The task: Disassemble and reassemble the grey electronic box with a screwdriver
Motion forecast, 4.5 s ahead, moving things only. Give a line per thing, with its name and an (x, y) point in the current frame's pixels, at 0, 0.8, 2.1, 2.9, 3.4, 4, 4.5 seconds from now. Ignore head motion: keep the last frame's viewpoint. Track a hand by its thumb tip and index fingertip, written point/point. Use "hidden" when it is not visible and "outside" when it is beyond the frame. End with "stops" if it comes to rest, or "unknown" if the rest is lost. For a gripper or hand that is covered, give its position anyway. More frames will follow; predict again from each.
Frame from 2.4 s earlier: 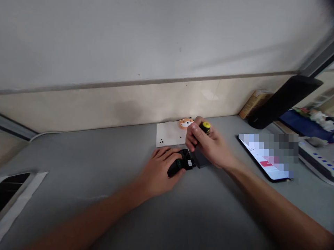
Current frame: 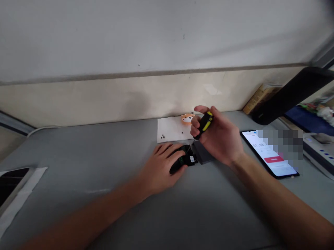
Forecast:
black and yellow screwdriver: (202, 126) (208, 130) (206, 126) (205, 126) (207, 127) stops
right hand: (212, 97)/(200, 115) (211, 103)/(210, 124) (213, 101)/(205, 122) (215, 97)/(199, 115) (202, 112)/(206, 126) (212, 104)/(206, 122) (212, 103)/(206, 123)

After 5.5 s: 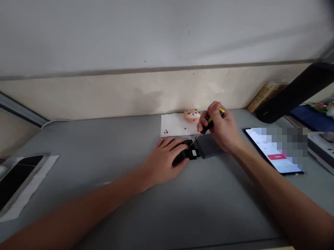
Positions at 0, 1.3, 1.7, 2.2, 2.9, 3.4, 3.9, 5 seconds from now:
black and yellow screwdriver: (208, 125) (205, 123) (204, 121) (207, 114) (203, 118) (196, 123) (193, 124) (184, 118)
small black screw: (185, 128) (185, 128) (185, 128) (185, 128) (177, 137) (173, 143) (172, 144) hidden
left hand: (186, 157)/(189, 149) (186, 157)/(189, 150) (185, 155)/(189, 150) (165, 136)/(171, 143) (173, 138)/(176, 139) (162, 140)/(170, 138) (165, 140)/(172, 145) (165, 141)/(172, 145)
right hand: (218, 96)/(209, 115) (214, 96)/(209, 114) (205, 104)/(206, 114) (210, 101)/(211, 108) (209, 100)/(207, 111) (197, 109)/(199, 115) (193, 112)/(195, 117) (173, 109)/(185, 115)

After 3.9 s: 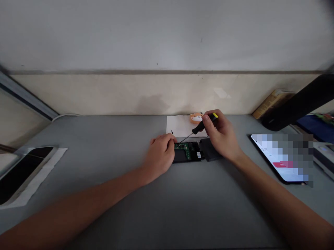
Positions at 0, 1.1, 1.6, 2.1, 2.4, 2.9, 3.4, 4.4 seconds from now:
black and yellow screwdriver: (200, 126) (192, 120) (193, 122) (198, 121) (192, 124) (197, 121) (199, 126) (193, 122)
right hand: (202, 114)/(202, 120) (182, 110)/(193, 117) (207, 96)/(191, 112) (209, 96)/(192, 110) (201, 100)/(198, 116) (209, 96)/(193, 109) (202, 99)/(198, 117) (203, 104)/(200, 117)

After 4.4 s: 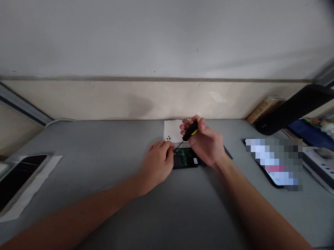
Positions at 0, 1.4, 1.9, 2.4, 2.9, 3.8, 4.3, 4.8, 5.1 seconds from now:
black and yellow screwdriver: (189, 131) (195, 135) (217, 138) (222, 145) (202, 150) (218, 126) (201, 125) (190, 131) (194, 128)
grey vented box cover: (220, 154) (220, 154) (214, 156) (213, 153) (195, 159) (191, 158) (192, 162) (195, 164) (196, 162)
left hand: (167, 149)/(174, 151) (169, 149)/(176, 150) (172, 151)/(176, 152) (173, 151)/(177, 153) (173, 152)/(177, 154) (178, 153)/(180, 152) (188, 173)/(191, 156) (188, 176)/(193, 157) (190, 172)/(192, 156)
right hand: (199, 115)/(196, 125) (194, 114)/(193, 125) (200, 149)/(199, 134) (212, 163)/(204, 144) (199, 172)/(189, 151) (223, 106)/(211, 119) (208, 109)/(200, 124) (193, 118)/(189, 127) (200, 113)/(193, 126)

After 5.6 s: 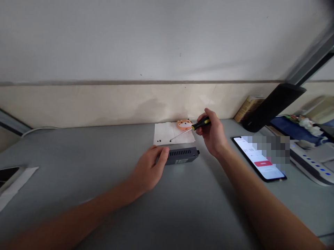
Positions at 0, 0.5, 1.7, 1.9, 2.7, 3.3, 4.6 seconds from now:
black and yellow screwdriver: (197, 126) (195, 130) (192, 132) (192, 129) (181, 131) (193, 128) (196, 133)
box base with circuit board: (181, 159) (179, 158) (179, 158) (180, 158) (180, 158) (169, 158) (174, 158)
grey vented box cover: (181, 153) (179, 149) (179, 149) (180, 149) (180, 150) (168, 149) (169, 151)
small black screw: (171, 140) (170, 149) (167, 153) hidden hidden hidden hidden
small black screw: hidden hidden hidden hidden (158, 140) (169, 138) (180, 148)
left hand: (166, 147)/(165, 163) (160, 143)/(167, 152) (157, 154)/(166, 155) (158, 159)/(169, 157) (163, 166)/(174, 159) (157, 159)/(167, 156) (168, 156)/(177, 151)
right hand: (203, 106)/(201, 121) (198, 111)/(197, 123) (196, 114)/(195, 126) (197, 112)/(194, 125) (184, 116)/(182, 129) (198, 111)/(197, 124) (197, 120)/(198, 127)

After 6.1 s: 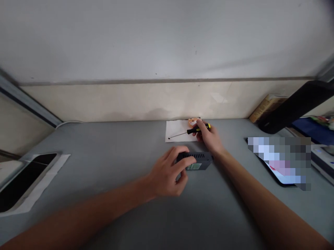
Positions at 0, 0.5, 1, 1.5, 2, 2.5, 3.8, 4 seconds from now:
black and yellow screwdriver: (192, 131) (196, 129) (202, 127) (205, 126) (210, 130) (204, 133) (200, 128) (200, 128)
box base with circuit board: (194, 166) (197, 164) (198, 160) (199, 159) hidden hidden hidden hidden
grey vented box cover: (195, 157) (197, 152) (199, 169) (204, 170) (196, 162) (196, 163) (197, 163) (198, 163)
small black screw: (169, 138) (172, 136) (179, 133) (181, 132) (189, 148) (185, 154) hidden hidden
left hand: (180, 169)/(196, 163) (185, 166)/(198, 157) (186, 158)/(193, 150) (194, 168)/(190, 148) (177, 146)/(180, 159) (172, 152)/(183, 154) (177, 160)/(190, 155) (183, 165)/(195, 162)
right hand: (194, 117)/(193, 128) (198, 115)/(195, 127) (206, 113)/(203, 124) (210, 113)/(207, 123) (219, 103)/(211, 125) (220, 103)/(204, 129) (207, 109)/(199, 126) (208, 109)/(199, 126)

